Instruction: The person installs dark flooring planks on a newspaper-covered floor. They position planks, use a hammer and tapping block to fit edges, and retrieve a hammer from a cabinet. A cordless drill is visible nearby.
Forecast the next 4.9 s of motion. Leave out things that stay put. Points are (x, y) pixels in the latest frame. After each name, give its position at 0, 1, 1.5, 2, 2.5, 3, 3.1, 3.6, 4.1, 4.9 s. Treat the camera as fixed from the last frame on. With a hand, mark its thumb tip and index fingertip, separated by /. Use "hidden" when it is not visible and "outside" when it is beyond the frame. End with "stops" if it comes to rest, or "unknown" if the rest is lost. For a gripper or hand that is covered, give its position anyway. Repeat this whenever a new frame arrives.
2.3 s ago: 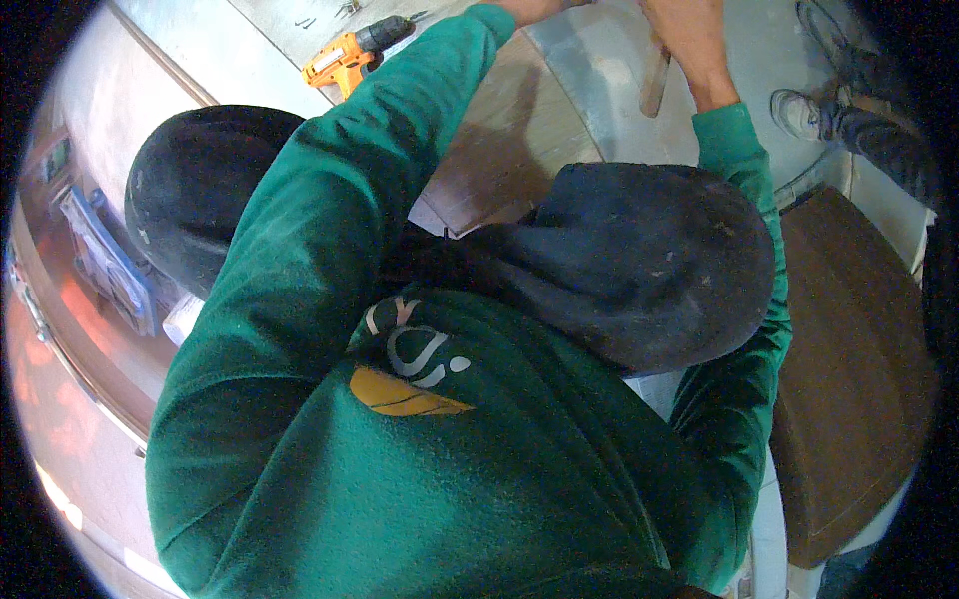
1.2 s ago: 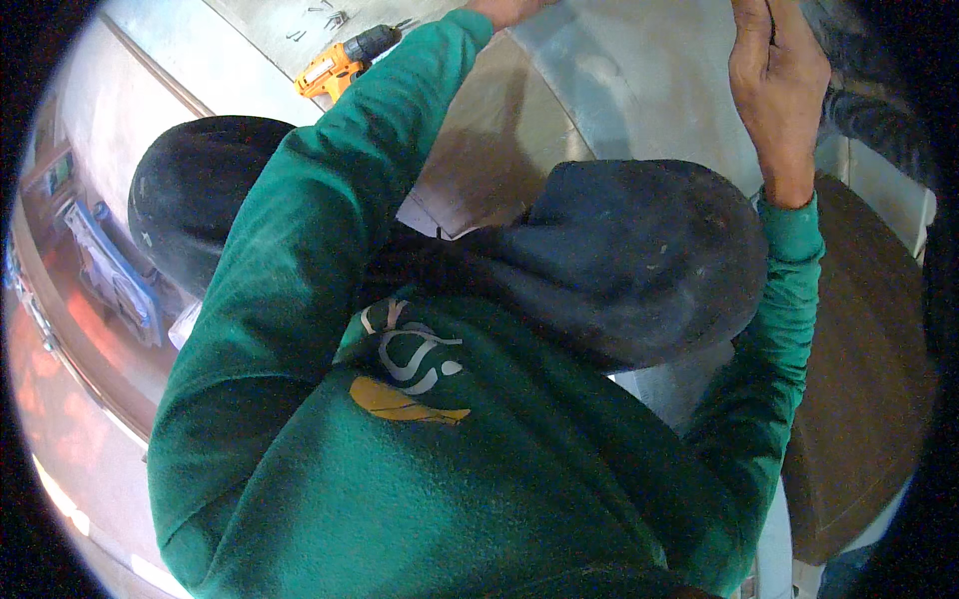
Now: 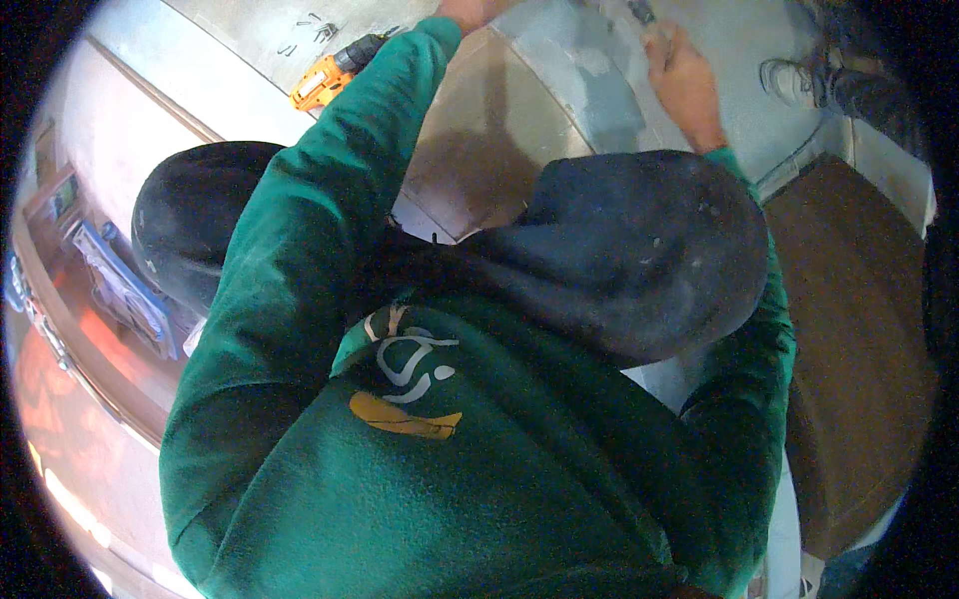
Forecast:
claw hammer with wooden handle: (656, 39) (611, 77) (611, 77) (611, 77) (634, 85) (628, 72) stops
wide chisel with pale handle: hidden hidden hidden (674, 51) (670, 59) (670, 59) (664, 55) (578, 5) outside outside
right hand: (646, 36)/(660, 30) outside outside (687, 95)/(689, 82) (636, 92)/(649, 81) (630, 83)/(639, 67) (638, 81)/(658, 73) (601, 39)/(617, 28) (500, 13)/(522, 15) (512, 13)/(536, 11)

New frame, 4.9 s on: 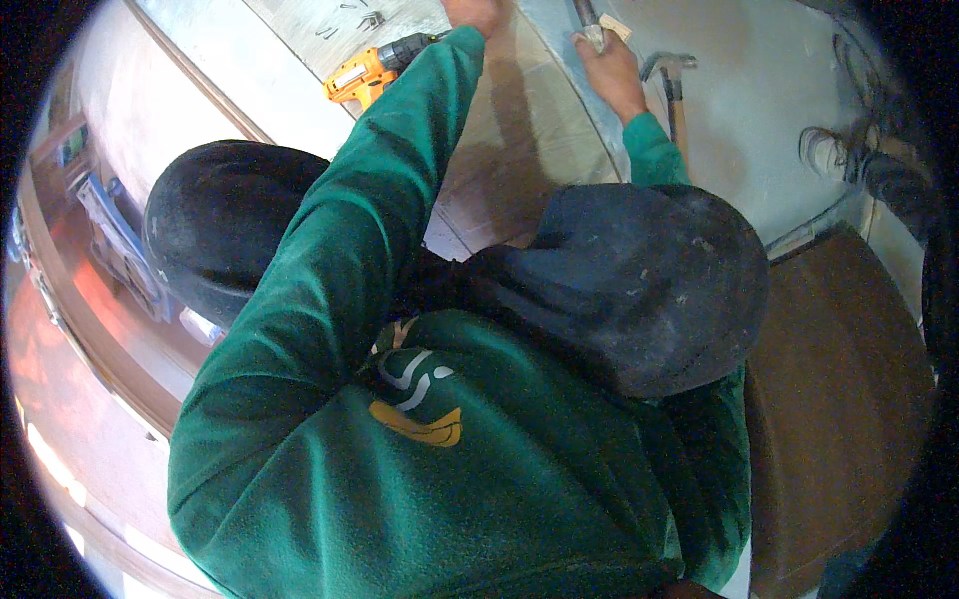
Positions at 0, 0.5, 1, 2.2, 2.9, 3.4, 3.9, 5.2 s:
wide chisel with pale handle: (587, 18) (589, 34) stops
right hand: (576, 37)/(597, 37) (593, 63)/(619, 73) outside unknown

